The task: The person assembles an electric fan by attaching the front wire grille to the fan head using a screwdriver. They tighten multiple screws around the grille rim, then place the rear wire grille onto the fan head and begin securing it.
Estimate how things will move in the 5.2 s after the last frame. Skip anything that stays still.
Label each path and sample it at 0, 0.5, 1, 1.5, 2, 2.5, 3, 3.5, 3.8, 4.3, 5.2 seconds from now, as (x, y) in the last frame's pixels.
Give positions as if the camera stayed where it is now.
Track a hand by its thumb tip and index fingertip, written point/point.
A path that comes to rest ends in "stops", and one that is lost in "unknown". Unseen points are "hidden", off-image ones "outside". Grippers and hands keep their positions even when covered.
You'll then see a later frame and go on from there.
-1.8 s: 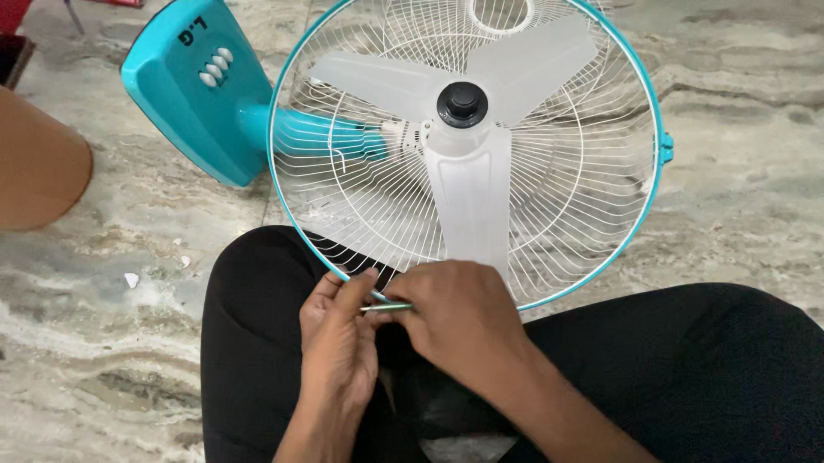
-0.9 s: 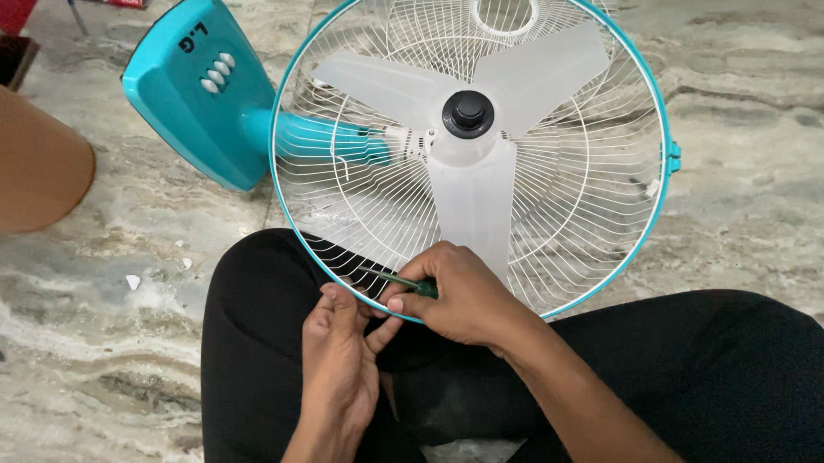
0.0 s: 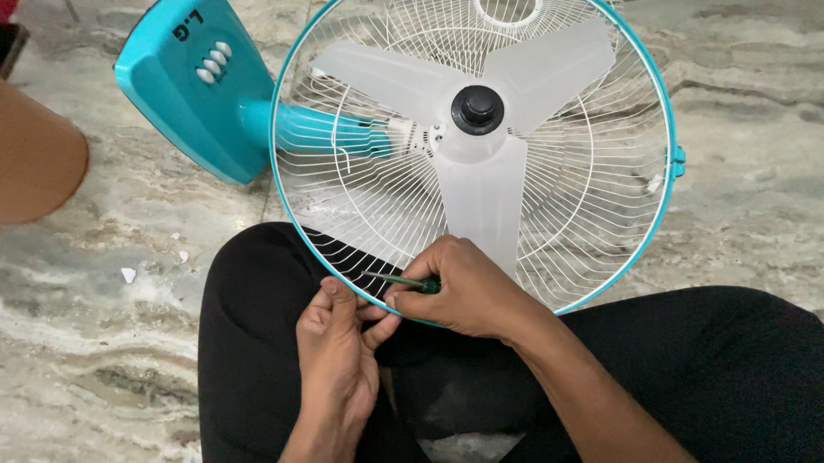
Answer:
green-handled screwdriver: (412, 282) (410, 287) (433, 284) (431, 320) (378, 345) (369, 353) (371, 360) (391, 353) (590, 247) (690, 204) (672, 222)
teal table fan: (442, 138) (441, 138) (438, 143) (431, 147) (428, 144) (429, 149) (431, 151) (434, 141) (448, 133) (459, 149) (461, 171)
left hand: (342, 278)/(368, 287) (370, 278)/(363, 275) (372, 285)/(355, 284) (322, 268)/(278, 246) (287, 207)/(269, 172) (287, 207)/(271, 182) (287, 206)/(272, 179) (371, 205)/(366, 180) (496, 318)/(491, 296) (572, 326)/(567, 331) (566, 303)/(567, 305)
right hand: (394, 304)/(405, 310) (385, 297)/(389, 285) (417, 287)/(423, 277) (421, 349)/(429, 321) (397, 331)/(411, 339) (405, 326)/(411, 346) (402, 335)/(412, 350) (405, 334)/(423, 345) (551, 247)/(557, 234) (652, 223)/(655, 225) (650, 239)/(653, 227)

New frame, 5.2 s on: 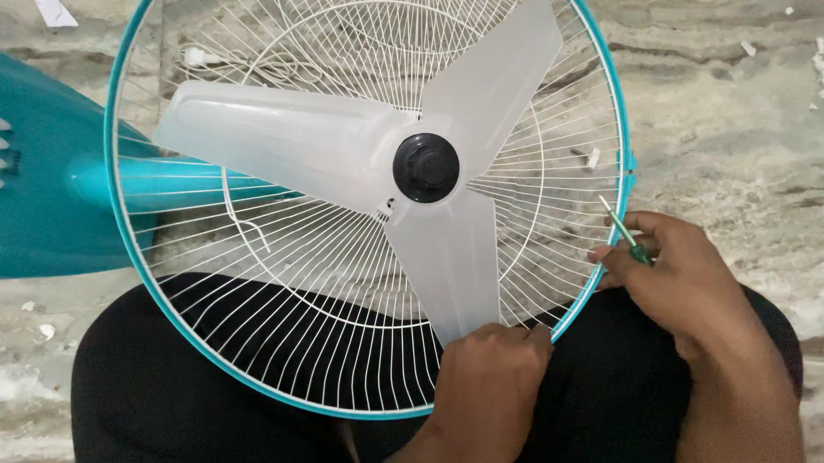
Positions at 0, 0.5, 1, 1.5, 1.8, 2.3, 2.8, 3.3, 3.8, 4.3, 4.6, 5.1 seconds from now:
green-handled screwdriver: (627, 235) (621, 351) (590, 351) (587, 343) (586, 335) (599, 341) (624, 334) (681, 262) (680, 173) (654, 190) (661, 177) (654, 201)
teal table fan: (380, 194) (372, 203) (368, 193) (370, 189) (369, 187) (369, 178) (363, 184) (363, 182) (345, 180) (346, 181) (340, 187) (361, 176)
left hand: (526, 357)/(527, 359) (541, 363)/(541, 369) (542, 381)/(550, 366) (531, 379)/(549, 369) (535, 398)/(551, 365) (545, 407)/(547, 372) (538, 414)/(542, 414) (514, 387)/(527, 382) (514, 348)/(503, 363) (512, 348)/(498, 362) (540, 382)/(516, 361) (603, 150)/(684, 100)
right hand: (606, 259)/(606, 239) (578, 342)/(589, 313) (555, 364)/(565, 334) (553, 357)/(570, 332) (554, 356)/(570, 326) (567, 350)/(584, 332) (587, 328)/(592, 303) (648, 289)/(653, 247) (652, 197)/(650, 168) (617, 201)/(623, 191) (647, 195)/(642, 179) (656, 230)/(651, 218)

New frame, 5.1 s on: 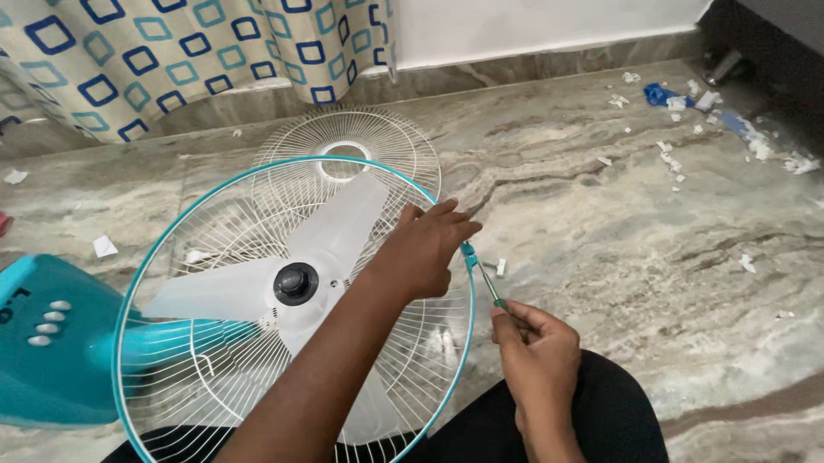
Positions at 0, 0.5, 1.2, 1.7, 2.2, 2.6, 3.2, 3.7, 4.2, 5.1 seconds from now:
left hand: (439, 265)/(477, 227) (458, 265)/(471, 244) (455, 255)/(465, 246) (454, 256)/(464, 250) (458, 256)/(465, 244) stops
right hand: (496, 313)/(500, 304) (489, 313)/(493, 304) (487, 312)/(491, 304) (495, 306)/(488, 308) (488, 309)/(497, 300) (487, 308)/(496, 299) (498, 295)/(490, 316) (484, 296)/(487, 299) (482, 307)/(490, 297) (490, 290)/(484, 293)

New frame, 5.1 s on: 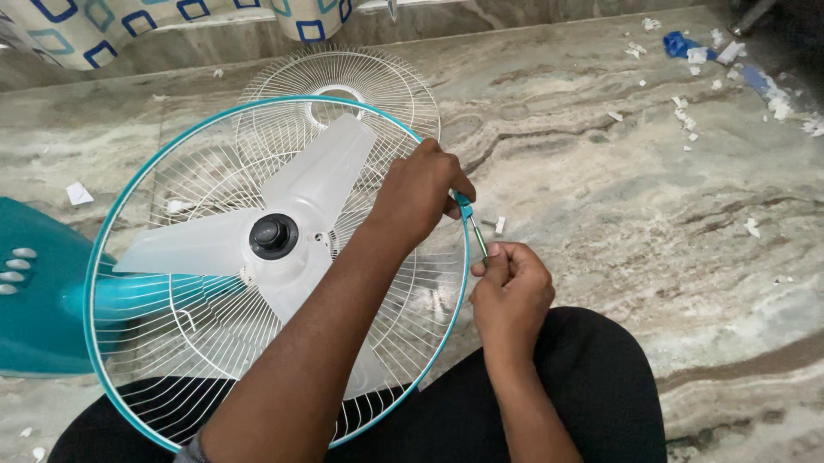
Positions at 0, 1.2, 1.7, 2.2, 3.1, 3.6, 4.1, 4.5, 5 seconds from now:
green-handled screwdriver: (483, 248) (513, 200) (446, 161) (447, 123) (458, 124) (482, 112) (504, 123) (589, 23) (508, 213)
teal table fan: (249, 266) (251, 269) (296, 271) stops
white wire fan grille: (335, 108) (335, 108) (335, 108) (339, 92) (331, 59) (354, 27) outside outside (200, 147)
left hand: (453, 206)/(466, 195) (433, 195)/(440, 160) (351, 138)/(339, 106) (257, 34)/(245, 41) (233, 69)/(227, 92) (256, 47)/(226, 41) (272, 19)/outside outside (21, 323)/outside
right hand: (490, 247)/(483, 250) (488, 207)/(490, 200) (423, 171)/(438, 183) (409, 142)/(442, 142) (414, 124)/(444, 123) (455, 97)/(480, 100) (484, 110)/(496, 113) (563, 0)/(589, 5) (464, 222)/(488, 206)

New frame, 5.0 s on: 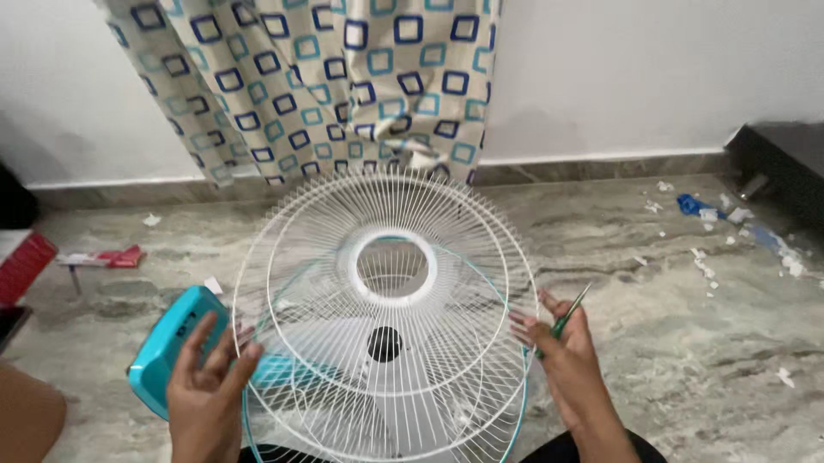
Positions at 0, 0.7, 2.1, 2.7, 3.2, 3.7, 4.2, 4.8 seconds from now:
green-handled screwdriver: (564, 319) (547, 357) (549, 354) (550, 354) (554, 349) (548, 347) (537, 324) (549, 332)
white wire fan grille: (393, 266) (377, 358) (372, 344) (367, 335) (377, 328) (379, 321) stops
left hand: (257, 355)/(216, 318) (260, 387)/(248, 363) (259, 380)/(240, 358) (262, 379)/(242, 363) (247, 345)/(224, 349) (289, 272)/(287, 275) (297, 274)/(281, 280) (273, 305)/(275, 280)
right hand: (531, 322)/(549, 312) (507, 361)/(532, 348) (515, 366)/(534, 354) (512, 360)/(537, 351) (504, 344)/(539, 345) (503, 343)/(532, 337) (488, 329)/(522, 323) (511, 329)/(537, 332)

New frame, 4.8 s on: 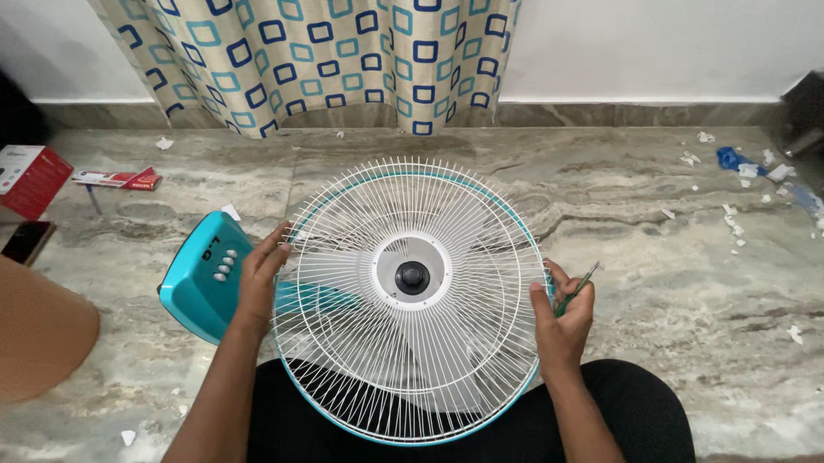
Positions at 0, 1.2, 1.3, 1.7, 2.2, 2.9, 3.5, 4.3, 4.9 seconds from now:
green-handled screwdriver: (575, 291) (582, 275) (584, 273) (587, 273) (589, 275) (592, 271) stops
left hand: (289, 250)/(291, 225) (283, 236)/(293, 227) (285, 235)/(292, 227) (287, 230)/(295, 227) stops
right hand: (535, 285)/(562, 290) (535, 274)/(565, 273) (537, 274)/(565, 273) (538, 270)/(568, 272) (537, 272)/(572, 271) (542, 268)/(574, 268) (540, 267)/(572, 269) (542, 265)/(573, 269) (542, 258)/(576, 268)

